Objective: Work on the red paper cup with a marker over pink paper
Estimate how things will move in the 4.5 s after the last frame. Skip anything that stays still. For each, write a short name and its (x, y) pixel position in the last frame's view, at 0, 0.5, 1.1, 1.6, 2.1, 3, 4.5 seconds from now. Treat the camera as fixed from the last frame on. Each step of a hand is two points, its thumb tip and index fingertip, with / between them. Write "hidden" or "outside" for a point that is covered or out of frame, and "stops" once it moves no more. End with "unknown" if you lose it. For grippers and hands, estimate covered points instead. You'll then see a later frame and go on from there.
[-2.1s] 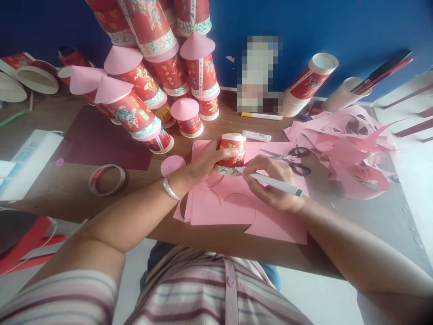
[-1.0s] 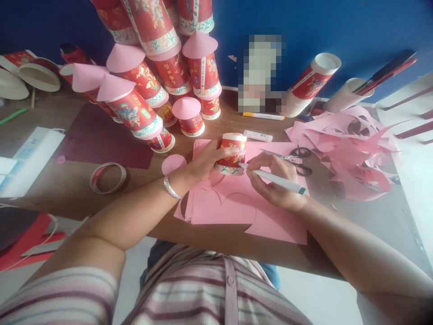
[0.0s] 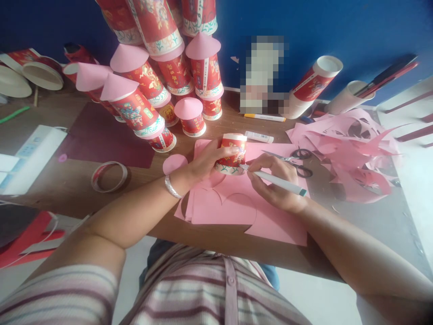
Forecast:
left hand: (243, 148)/(239, 153) (242, 148)/(235, 154) (239, 148)/(235, 155) (243, 147)/(239, 151) (241, 147)/(233, 155) (241, 150)/(235, 153) (235, 159)/(235, 151)

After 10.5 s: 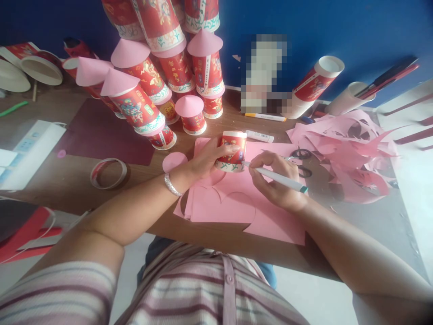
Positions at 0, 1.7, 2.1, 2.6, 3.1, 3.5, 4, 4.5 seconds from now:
white marker with green end: (276, 177) (274, 181) (273, 180) (281, 177) (276, 178) (276, 177) (276, 178) (285, 168)
right hand: (253, 167)/(251, 172) (251, 172)/(247, 176) (249, 172)/(246, 176) (255, 168)/(254, 172) (251, 170)/(250, 173) (250, 170)/(250, 173) (250, 170)/(249, 174) (255, 163)/(258, 164)

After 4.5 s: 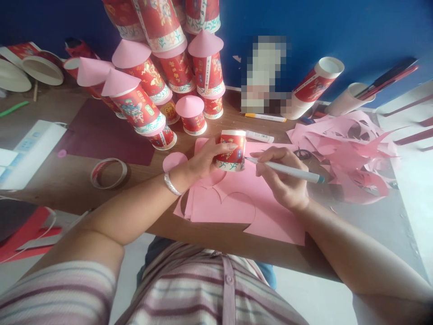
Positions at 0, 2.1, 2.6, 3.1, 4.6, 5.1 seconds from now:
red patterned paper cup: (231, 150) (235, 149) (241, 144) (235, 145) (228, 143) (229, 145)
white marker with green end: (285, 169) (259, 178) (264, 177) (264, 175) (277, 168) (289, 160)
right hand: (255, 163)/(258, 165) (246, 170)/(238, 171) (250, 164)/(241, 166) (250, 163)/(243, 166) (256, 158)/(258, 158) (263, 151)/(266, 158)

